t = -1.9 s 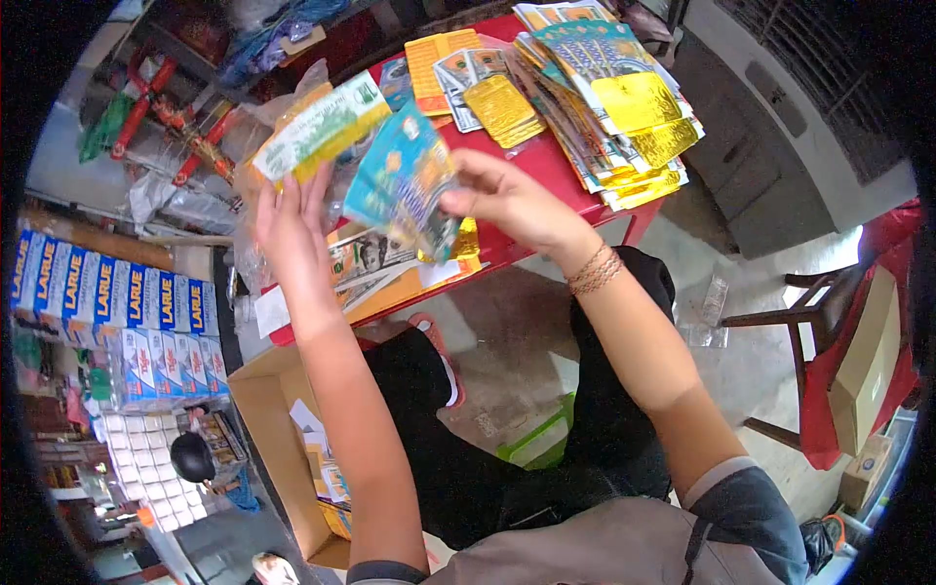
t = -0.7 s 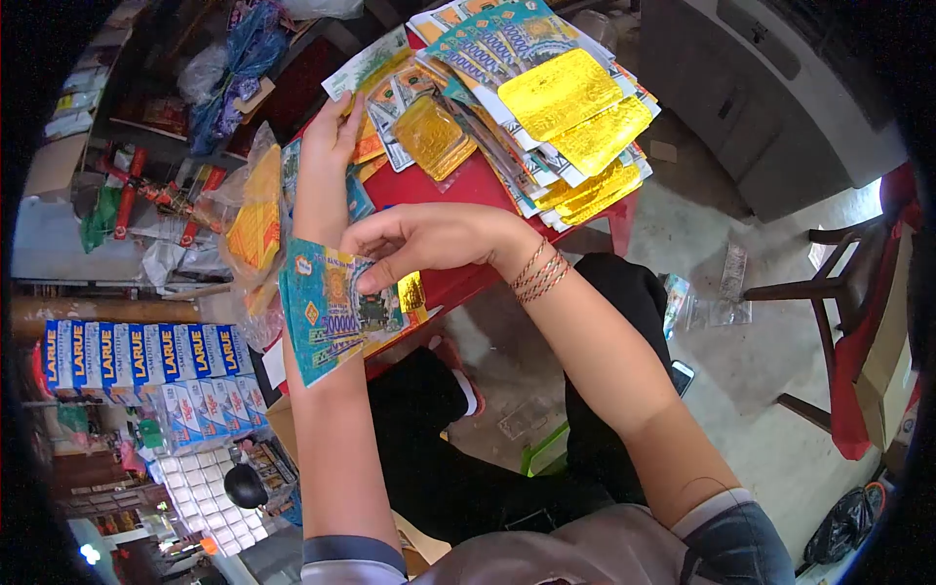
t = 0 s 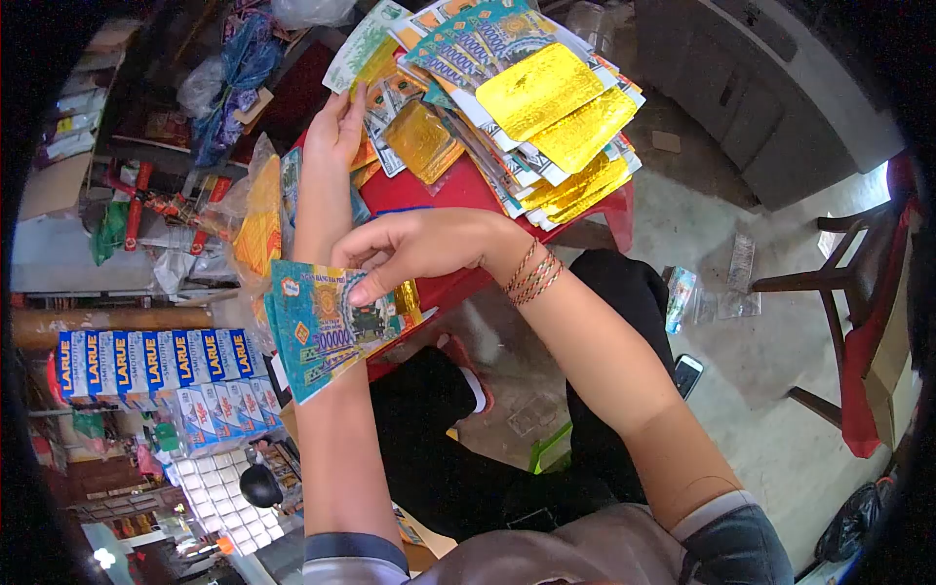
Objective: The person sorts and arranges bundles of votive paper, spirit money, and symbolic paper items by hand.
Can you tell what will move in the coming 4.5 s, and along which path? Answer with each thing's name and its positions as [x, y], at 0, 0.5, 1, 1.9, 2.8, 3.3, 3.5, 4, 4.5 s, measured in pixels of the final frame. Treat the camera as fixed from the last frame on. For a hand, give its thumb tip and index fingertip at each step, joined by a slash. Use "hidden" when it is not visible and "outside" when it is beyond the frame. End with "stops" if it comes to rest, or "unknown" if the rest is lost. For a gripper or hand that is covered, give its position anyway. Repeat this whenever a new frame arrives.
fan of teal spirit money notes: [332, 322] [331, 171] [292, 286] [289, 290] [292, 298] [289, 299] [291, 304] [304, 278] [316, 272]
green and white paper note bundle: [366, 48] [386, 94] stops
teal spirit money note with green back: hidden hidden hidden hidden hidden hidden hidden [250, 379] [269, 371]
left hand: [345, 89]/[346, 79] [249, 170]/[331, 128] [277, 289]/[281, 268] [261, 303]/[261, 284] [262, 305]/[267, 287] [251, 312]/[258, 291] [251, 311]/[259, 291] [223, 393]/[232, 379] [252, 375]/[251, 380]
right hand: [354, 307]/[342, 303] [359, 171]/[354, 176] [320, 287]/[323, 275] [311, 284]/[312, 274] [313, 289]/[313, 276] [314, 293]/[313, 281] [308, 304]/[308, 289] [313, 284]/[316, 273] [322, 278]/[326, 261]

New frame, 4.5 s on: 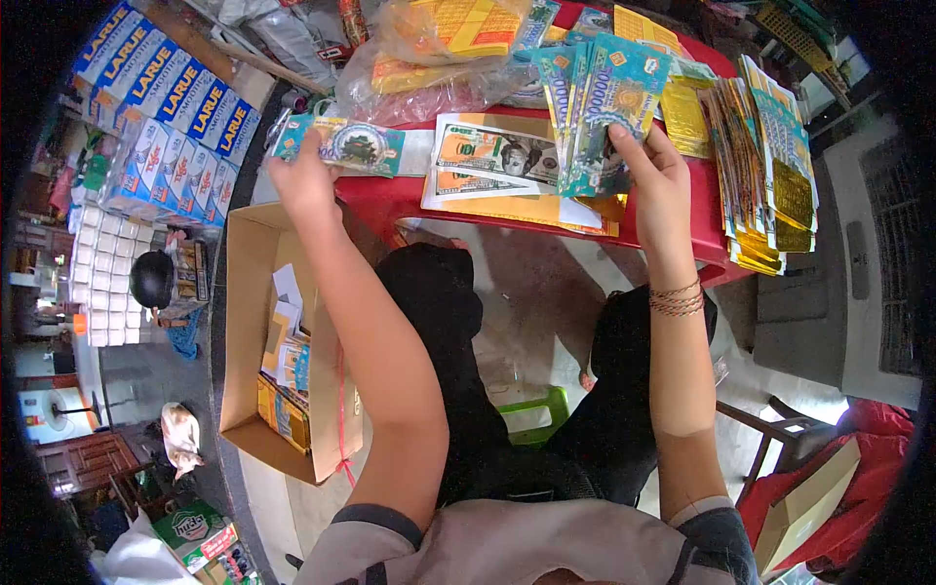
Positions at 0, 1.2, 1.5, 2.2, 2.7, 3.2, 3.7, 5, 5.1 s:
fan of teal spirit money notes: [600, 114] [764, 224] [770, 226] [749, 216] [738, 204] [737, 216] [737, 203] [722, 276] [737, 249]
teal spirit money note with green back: [339, 145] [643, 222] [647, 225] [532, 132] [529, 125] [452, 138] [472, 152] [543, 221] [526, 209]
teal spirit money note: hidden hidden hidden [632, 161] [608, 134] [597, 133] [604, 121] [610, 296] [687, 240]
left hand: [318, 131]/[301, 138] [618, 229]/[634, 249] [629, 246]/[653, 260] [500, 108]/[448, 81] [503, 103]/[453, 68] [422, 78]/[499, 67] [437, 82]/[503, 70] [500, 146]/[562, 148] [507, 123]/[561, 136]
right hand: [618, 128]/[610, 116] [752, 194]/[718, 201] [764, 203]/[723, 201] [750, 170]/[744, 196] [735, 157]/[735, 189] [737, 171]/[730, 203] [741, 162]/[731, 190] [684, 243]/[638, 261] [696, 180]/[664, 212]

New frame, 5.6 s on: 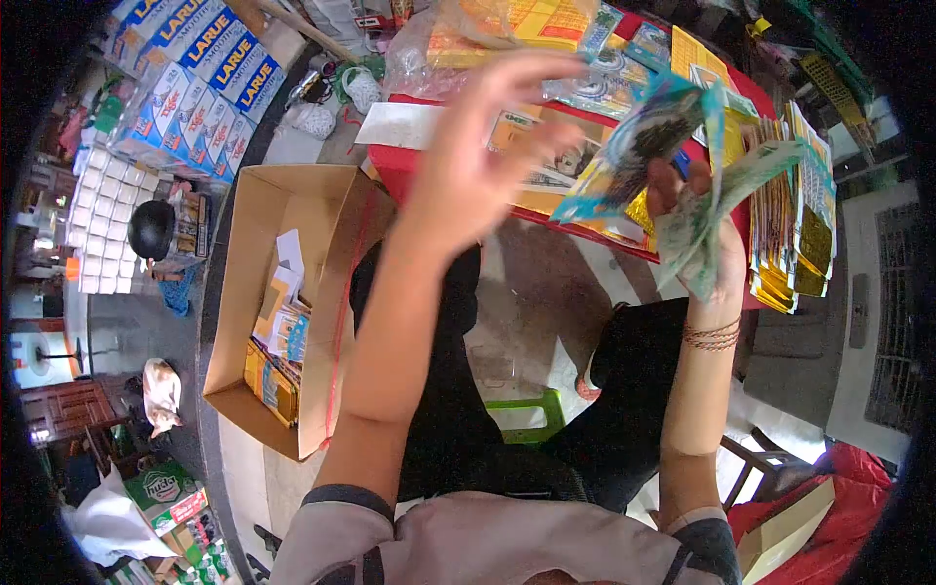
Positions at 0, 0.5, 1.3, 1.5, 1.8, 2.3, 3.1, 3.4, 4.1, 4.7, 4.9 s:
fan of teal spirit money notes: [712, 212] [727, 209] [718, 210] [720, 208] [720, 210] [719, 210] [719, 210] [722, 210] [729, 208] [764, 195] [767, 195]
teal spirit money note: [641, 146] [675, 127] [666, 129] [670, 130] [671, 130] [671, 131] [669, 134] [671, 131] [649, 124] [702, 109] [705, 95]
teal spirit money note with white back: [398, 126] [422, 143] [398, 84] [380, 77] [441, 99] [396, 76] [385, 105] [363, 75] [583, 117] [584, 89] [609, 66]
left hand: [580, 131]/[566, 69] [403, 165]/[413, 143] [384, 107]/[370, 114] [376, 100]/[353, 113] [423, 121]/[397, 123] [367, 97]/[352, 101] [391, 112]/[335, 92] [363, 93]/[356, 64] [576, 120]/[583, 96] [542, 91]/[550, 58] [609, 107]/[592, 56]
right hand: [709, 210]/[690, 161] [738, 207]/[720, 167] [733, 195]/[707, 145] [730, 193]/[706, 148] [731, 196]/[706, 150] [737, 190]/[706, 150] [731, 189]/[702, 152] [734, 188]/[704, 148] [750, 188]/[708, 141] [777, 186]/[776, 173] [773, 184]/[775, 172]

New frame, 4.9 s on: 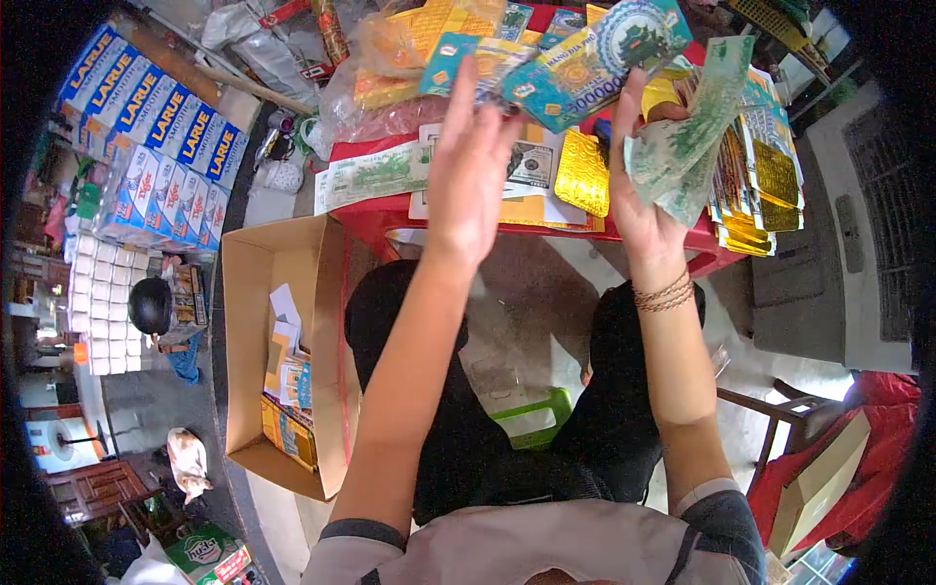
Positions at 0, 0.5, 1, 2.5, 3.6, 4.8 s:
fan of teal spirit money notes: [690, 139] [663, 138] [640, 154] [629, 121] [596, 136] [579, 130]
teal spirit money note: [597, 61] [583, 49] [359, 93] hidden hidden hidden
teal spirit money note with white back: [480, 70] [564, 62] [360, 96] [373, 183] [370, 166] [391, 168]
left hand: [486, 108]/[476, 63] [553, 90]/[566, 71] [329, 101]/[309, 95] [358, 230]/[328, 165] [402, 209]/[406, 173] [559, 128]/[572, 123]
right hand: [695, 125]/[690, 112] [677, 124]/[675, 118] [652, 155]/[624, 126] [636, 145]/[611, 122] [619, 150]/[595, 132] [608, 145]/[595, 133]

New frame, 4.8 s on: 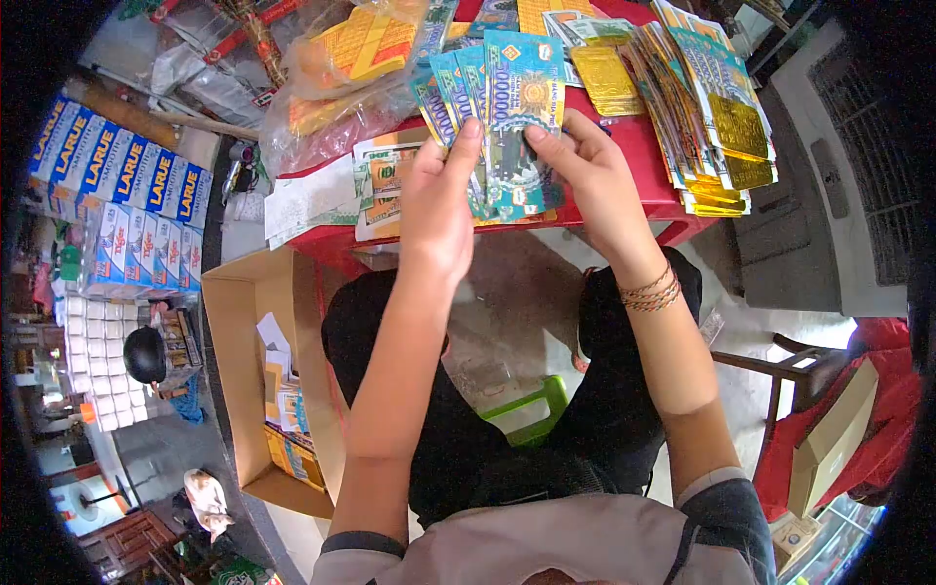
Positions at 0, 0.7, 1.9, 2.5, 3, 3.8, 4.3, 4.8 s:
fan of teal spirit money notes: [500, 120] [515, 117] [495, 126] [481, 188] [475, 198] [481, 196] [478, 202] [428, 174]
left hand: [476, 123]/[494, 113] [516, 142]/[516, 119] [478, 129]/[483, 119] [427, 147]/[422, 139] [419, 175]/[419, 151] [422, 186]/[421, 153] [426, 177]/[427, 158] [352, 163]/[354, 158]
right hand: [534, 130]/[521, 119] [548, 122]/[546, 118] [538, 134]/[530, 125] [522, 182]/[525, 164] [515, 189]/[527, 189] [521, 186]/[526, 179] [517, 194]/[519, 181] [530, 166]/[520, 155]

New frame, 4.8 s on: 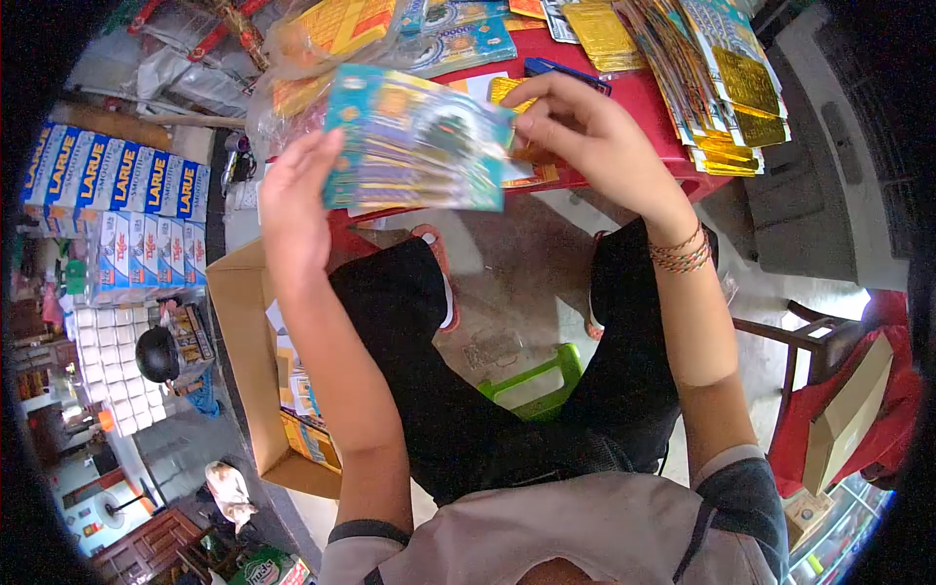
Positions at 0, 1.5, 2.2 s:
gold foil paper sheet: [510, 97] [515, 138] [506, 126]
left hand: [335, 137]/[338, 131] [357, 131]/[354, 129] [362, 128]/[362, 127]
right hand: [524, 122]/[513, 112] [515, 180]/[510, 60] [510, 165]/[509, 55]

